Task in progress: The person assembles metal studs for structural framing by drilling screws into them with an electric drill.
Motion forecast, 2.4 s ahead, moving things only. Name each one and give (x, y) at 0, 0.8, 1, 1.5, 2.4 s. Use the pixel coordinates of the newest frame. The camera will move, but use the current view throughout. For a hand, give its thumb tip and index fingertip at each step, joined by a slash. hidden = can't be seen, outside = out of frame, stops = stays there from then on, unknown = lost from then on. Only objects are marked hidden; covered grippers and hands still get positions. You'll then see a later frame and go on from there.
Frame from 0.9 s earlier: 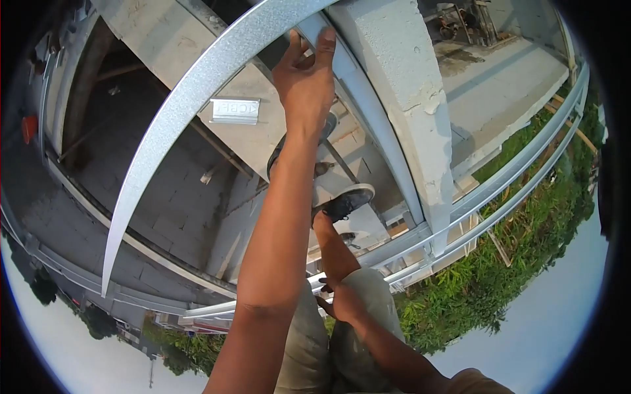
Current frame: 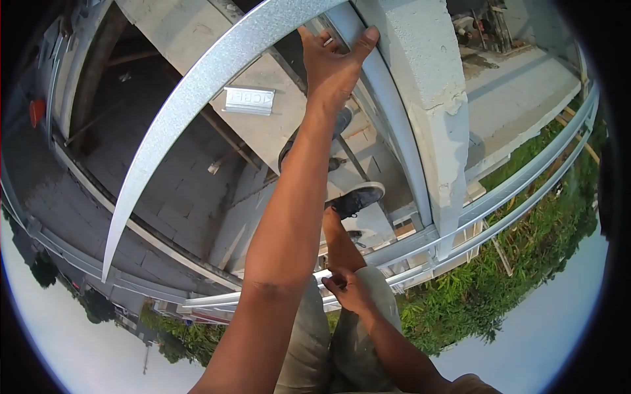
left hand: (369, 29)/(340, 16) (372, 28)/(357, 24) (367, 36)/(356, 24) (363, 32)/(364, 28) (339, 94)/(332, 94)
right hand: (324, 281)/(328, 272) (322, 276)/(326, 265) (327, 273)/(330, 263) (336, 269)/(336, 263) (328, 201)/(336, 197)

